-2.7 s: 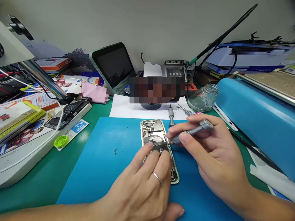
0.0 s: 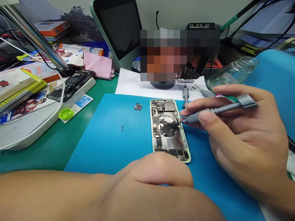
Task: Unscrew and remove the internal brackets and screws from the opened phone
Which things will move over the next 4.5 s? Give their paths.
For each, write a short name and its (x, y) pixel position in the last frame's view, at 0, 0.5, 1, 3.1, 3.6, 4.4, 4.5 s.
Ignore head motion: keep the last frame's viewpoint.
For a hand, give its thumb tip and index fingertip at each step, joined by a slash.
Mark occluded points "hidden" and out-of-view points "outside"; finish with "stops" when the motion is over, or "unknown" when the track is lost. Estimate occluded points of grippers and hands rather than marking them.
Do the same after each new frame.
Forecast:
gray precision screwdriver: (217, 111) (229, 120) (218, 138) (192, 142) (190, 142) (186, 142) (186, 140)
right hand: (200, 109)/(215, 91) (200, 121)/(241, 80) (188, 145)/(224, 106) (175, 147)/(168, 139) unknown

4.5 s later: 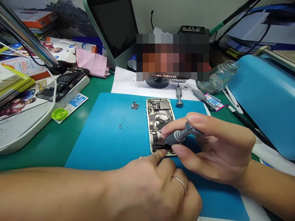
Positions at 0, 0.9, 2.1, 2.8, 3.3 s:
gray precision screwdriver: (181, 135) (181, 133) (184, 132) (187, 133) (190, 134)
left hand: (189, 191)/(182, 183) (184, 190)/(180, 183) (178, 177)/(177, 178) (176, 180)/(178, 180) (184, 185)/(179, 183)
right hand: (175, 141)/(188, 112) (168, 143)/(187, 111) unknown

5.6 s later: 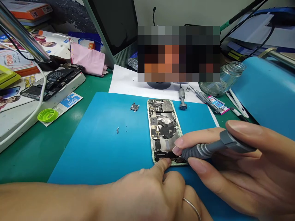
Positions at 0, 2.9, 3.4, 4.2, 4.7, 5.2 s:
gray precision screwdriver: (213, 148) (227, 163) (229, 153) (232, 141) (230, 140) hidden
left hand: (165, 196)/(178, 197) (192, 200)/(192, 203) (183, 193)/(187, 197) (180, 190)/(188, 198) (175, 189)/(186, 199) (189, 199)/(187, 197)

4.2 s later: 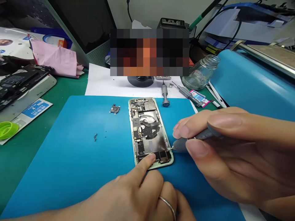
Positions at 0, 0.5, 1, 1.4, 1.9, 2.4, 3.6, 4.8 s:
gray precision screwdriver: (199, 139) (197, 138) hidden (213, 154) (203, 145) (197, 138) (204, 145) (208, 146)
left hand: (163, 191)/(173, 197) (159, 190)/(171, 199) (172, 199)/(172, 196) (174, 199)/(172, 194) (173, 196)/(167, 199) (184, 203)/(167, 203) (172, 188)/(169, 157) (172, 187)/(168, 157)

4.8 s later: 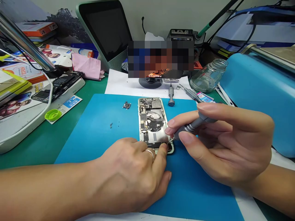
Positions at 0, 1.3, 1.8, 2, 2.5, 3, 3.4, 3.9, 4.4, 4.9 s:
gray precision screwdriver: (193, 126) (193, 128) (188, 137) (190, 134) (187, 129) (190, 126) (191, 127) (189, 134) (190, 132) (193, 129)

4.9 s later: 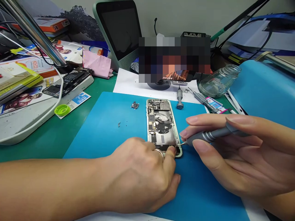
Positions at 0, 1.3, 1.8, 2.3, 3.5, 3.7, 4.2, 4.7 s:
gray precision screwdriver: (212, 135) hidden hidden hidden (202, 131) (201, 128) (206, 133) hidden

